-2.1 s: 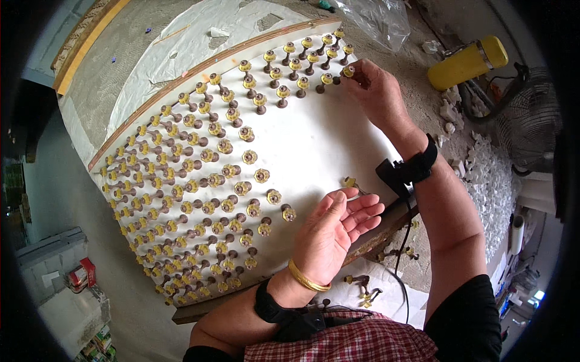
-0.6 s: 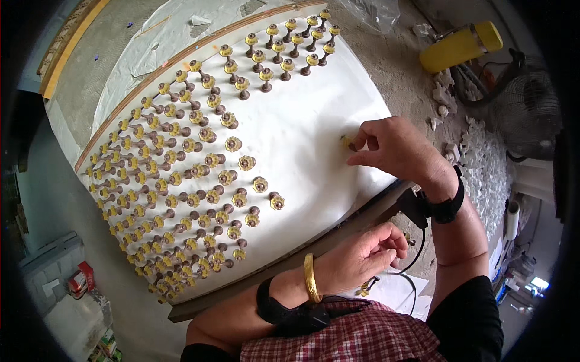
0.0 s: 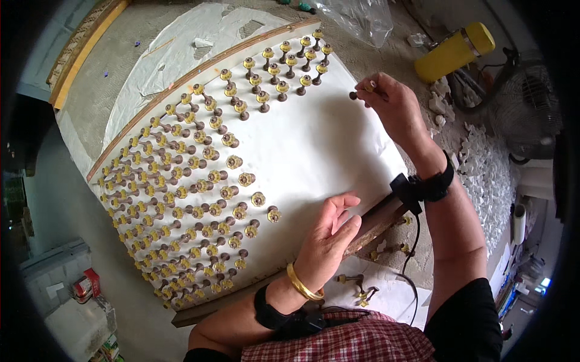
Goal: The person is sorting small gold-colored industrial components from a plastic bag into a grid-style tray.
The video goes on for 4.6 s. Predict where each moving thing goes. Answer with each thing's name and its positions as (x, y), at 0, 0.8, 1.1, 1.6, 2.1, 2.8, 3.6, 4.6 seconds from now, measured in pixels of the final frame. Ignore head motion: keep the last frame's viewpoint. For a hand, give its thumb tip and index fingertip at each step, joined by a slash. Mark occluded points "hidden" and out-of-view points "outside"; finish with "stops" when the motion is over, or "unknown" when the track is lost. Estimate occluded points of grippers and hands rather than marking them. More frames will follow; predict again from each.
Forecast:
gold-topped knob: (365, 89) (337, 71) stops
bunch of gold-topped knobs: hidden (405, 254) (405, 254) (403, 252) (442, 193) (400, 219) hidden hidden
left hand: (353, 217)/(357, 203) (369, 225)/(374, 218) (369, 242)/(378, 235) (305, 307)/(311, 298) (303, 302)/(310, 292) (320, 312)/(331, 300) (346, 283)/(355, 273) (351, 297)/(368, 295)
right hand: (363, 90)/(361, 89) (379, 104)/(381, 92) (426, 205)/(424, 199) (406, 254)/(410, 246) (440, 194)/(443, 190) (401, 220)/(405, 215) (384, 229)/(382, 222) (381, 252)/(382, 245)

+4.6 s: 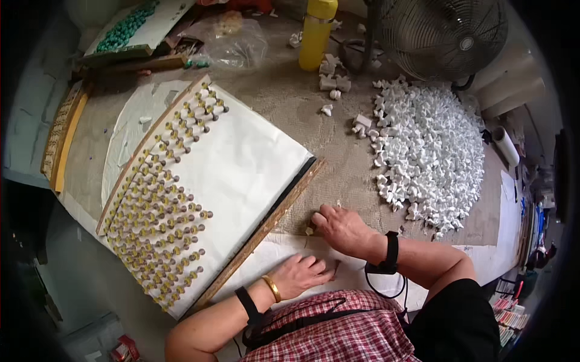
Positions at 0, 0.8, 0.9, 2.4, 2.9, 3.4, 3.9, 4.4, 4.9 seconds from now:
bunch of gold-topped knobs: hidden (333, 269) (334, 270) (268, 198) (253, 194) (236, 191) (246, 192) (246, 188) (255, 192)
gold-topped knob: hidden hidden hidden hidden (240, 158) (214, 158) (203, 145) (186, 163) (185, 163)
left hand: (316, 277)/(332, 271) (323, 269)/(328, 261) (324, 269)/(329, 261) (251, 177)/(267, 169) (232, 177)/(249, 173) (213, 176)/(226, 167) (226, 179)/(238, 173) (228, 180)/(232, 174) (238, 182)/(244, 176)
right hand: (323, 226)/(320, 220) (378, 241)/(380, 242) (381, 248)/(382, 250) (271, 201)/(259, 187) (237, 161)/(229, 166) (223, 165)/(222, 166) (207, 148)/(209, 144) (190, 161)/(194, 157) (231, 137)/(233, 129)

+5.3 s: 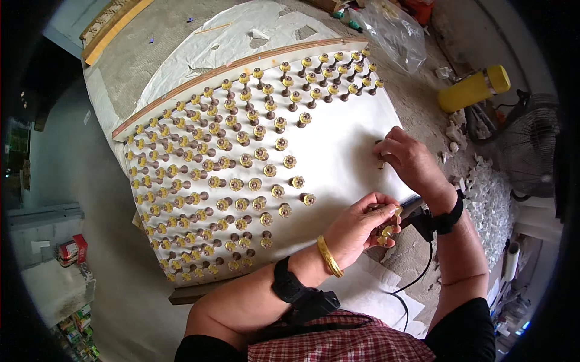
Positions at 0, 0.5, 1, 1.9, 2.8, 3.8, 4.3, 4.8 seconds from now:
bunch of gold-topped knobs: (385, 224) (377, 215) (379, 214) (368, 205) (363, 200) (360, 196) (367, 201) (367, 200)
gold-topped knob: (381, 157) (334, 111) (325, 114) stops
gold-topped knob: hidden hidden hidden (388, 171) (339, 112) stops
gold-topped knob: hidden hidden hidden hidden hidden hidden (378, 142) (365, 105)
left hand: (390, 205)/(397, 207) (377, 195)/(381, 194) (378, 195)/(383, 192) (363, 178)/(370, 181) (355, 178)/(366, 178) (346, 173)/(365, 176) (352, 174)/(372, 176) (369, 186)/(370, 179)
right hand: (387, 156)/(380, 151) (335, 115)/(336, 113) (336, 119)/(336, 109) (385, 178)/(381, 165) (344, 113)/(339, 105) (380, 189)/(379, 181) (382, 154)/(380, 155) (359, 112)/(366, 109)

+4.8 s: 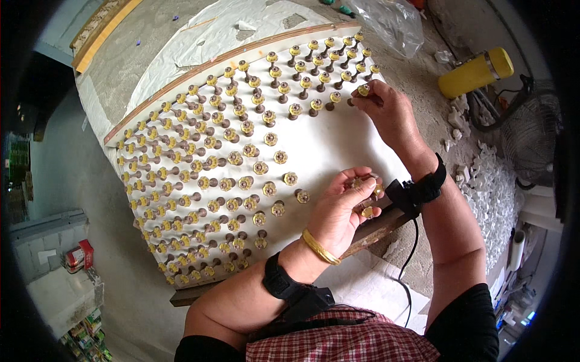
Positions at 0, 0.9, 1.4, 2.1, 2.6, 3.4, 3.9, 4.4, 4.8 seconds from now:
bunch of gold-topped knobs: (366, 195) (364, 184) (363, 186) (362, 190) (360, 194) (357, 185) (354, 191) (356, 193) (360, 187)
gold-topped knob: hidden hidden hidden (380, 177) (378, 182) (366, 88) stops
gold-topped knob: hidden hidden hidden hidden hidden hidden hidden (373, 160) (390, 88)
left hand: (368, 180)/(369, 172) (369, 181)/(367, 165) (356, 174)/(362, 162) (353, 170)/(362, 161) (357, 172)/(365, 168) (359, 177)/(362, 167) (357, 178)/(360, 170) (352, 172)/(363, 168) (364, 185)/(368, 167)
right hand: (355, 101)/(363, 97) (381, 168)/(370, 157) (380, 183)/(374, 163) (382, 181)/(379, 171) (374, 186)/(374, 175) (367, 93)/(368, 87) (378, 173)/(366, 164) (382, 163)/(383, 158) (385, 92)/(386, 89)

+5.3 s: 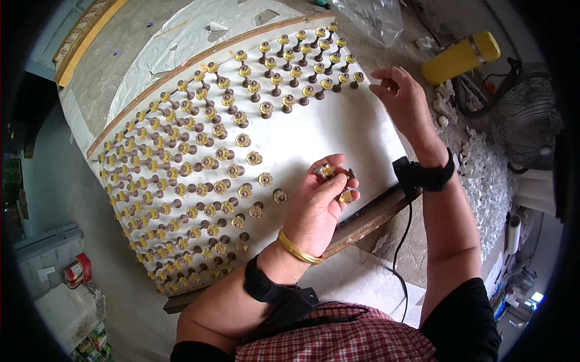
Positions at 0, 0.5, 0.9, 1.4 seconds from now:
bunch of gold-topped knobs: (335, 181) (334, 187) (339, 187) (344, 191)
gold-topped knob: hidden (346, 175) (358, 134) (266, 152)
left hand: (341, 179)/(344, 159) (328, 169)/(337, 158) (338, 175)/(346, 162) (344, 180)/(350, 174)
right hand: (375, 87)/(378, 77) (362, 173)/(362, 164) (362, 145)/(365, 139) (288, 136)/(289, 129)

